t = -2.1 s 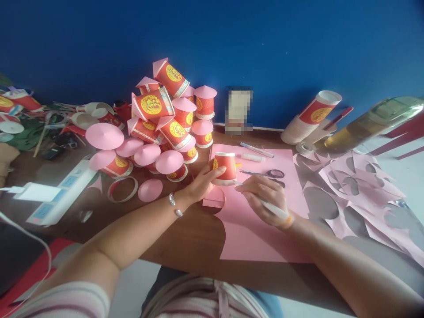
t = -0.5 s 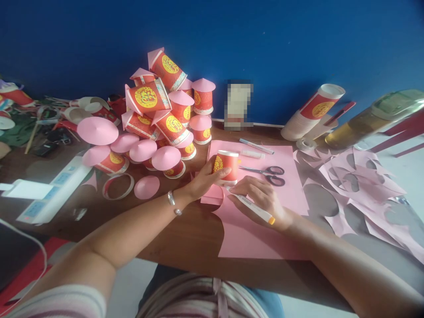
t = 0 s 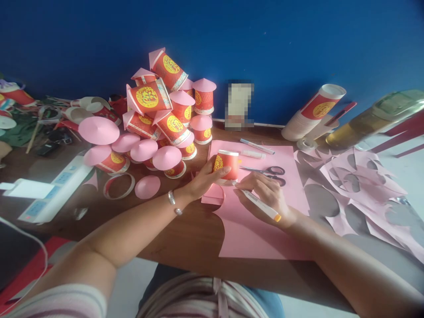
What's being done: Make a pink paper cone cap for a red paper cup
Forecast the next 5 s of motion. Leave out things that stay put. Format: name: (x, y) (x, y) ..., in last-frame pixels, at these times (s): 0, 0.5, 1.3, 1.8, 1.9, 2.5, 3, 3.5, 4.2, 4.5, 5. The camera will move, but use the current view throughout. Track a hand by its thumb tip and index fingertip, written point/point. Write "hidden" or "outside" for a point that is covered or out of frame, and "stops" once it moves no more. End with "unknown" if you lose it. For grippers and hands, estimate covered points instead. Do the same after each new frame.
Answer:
right hand: (239, 188)/(236, 191) (242, 185)/(239, 189) (240, 189)/(238, 191) (239, 187)/(238, 191) (241, 186)/(240, 190) (238, 189)/(239, 196) (236, 192)/(235, 198) (238, 188)/(237, 194) (236, 193)/(235, 200) (239, 193)/(237, 198) (239, 191)/(237, 196)

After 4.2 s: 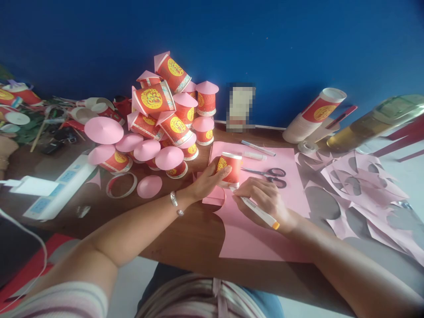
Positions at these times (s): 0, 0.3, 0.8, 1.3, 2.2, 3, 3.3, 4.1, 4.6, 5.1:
right hand: (237, 193)/(236, 200) (241, 193)/(238, 199) (240, 192)/(238, 197) (241, 190)/(239, 194) (240, 191)/(238, 195) (239, 191)/(238, 196) (237, 191)/(236, 197) (237, 192)/(234, 196) (238, 189)/(235, 192) (242, 187)/(240, 192)

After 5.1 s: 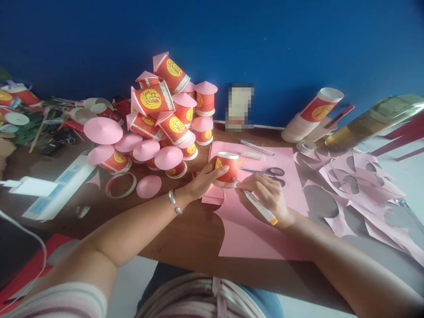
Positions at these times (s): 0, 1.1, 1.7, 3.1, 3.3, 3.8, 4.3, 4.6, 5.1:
white marker with orange end: (259, 206) (259, 207) (256, 217) (258, 212) (257, 211) (255, 209) (259, 206) stops
right hand: (241, 186)/(238, 191) (242, 185)/(240, 192) (236, 197)/(234, 203) (233, 197)/(232, 198) (233, 195)/(233, 197) (232, 196)/(232, 198) (236, 192)/(236, 195) (238, 188)/(237, 192) (240, 187)/(239, 193)

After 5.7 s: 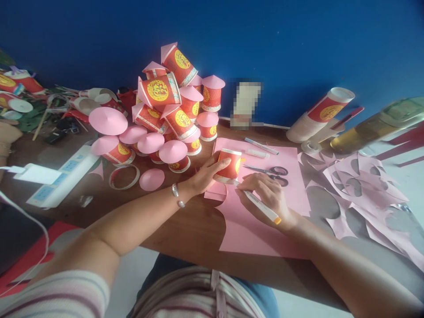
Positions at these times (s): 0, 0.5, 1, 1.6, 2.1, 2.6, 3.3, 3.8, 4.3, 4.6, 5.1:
right hand: (242, 187)/(239, 193) (240, 188)/(239, 195) (242, 186)/(240, 192) (241, 187)/(238, 192) (240, 189)/(240, 196) (242, 187)/(241, 193) (242, 186)/(241, 191) (245, 183)/(245, 189) (242, 190)/(241, 196) (240, 191)/(238, 199) (236, 194)/(234, 198)

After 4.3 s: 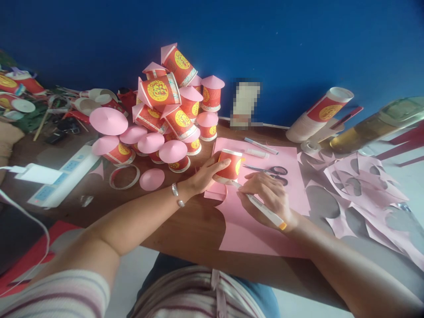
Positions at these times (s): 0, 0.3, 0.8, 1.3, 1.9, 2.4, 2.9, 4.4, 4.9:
white marker with orange end: (265, 210) (261, 212) (256, 211) (256, 211) (255, 210) (255, 208) stops

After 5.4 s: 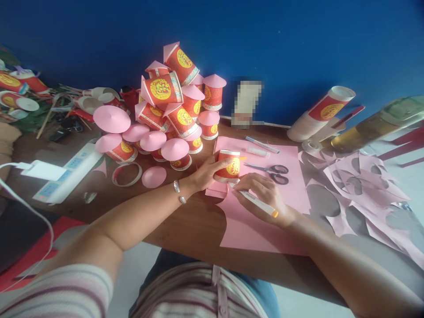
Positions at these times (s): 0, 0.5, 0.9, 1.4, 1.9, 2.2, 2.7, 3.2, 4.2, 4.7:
right hand: (236, 190)/(236, 193) (240, 185)/(241, 190) (242, 183)/(242, 188) (243, 181)/(243, 187) (240, 184)/(241, 191) stops

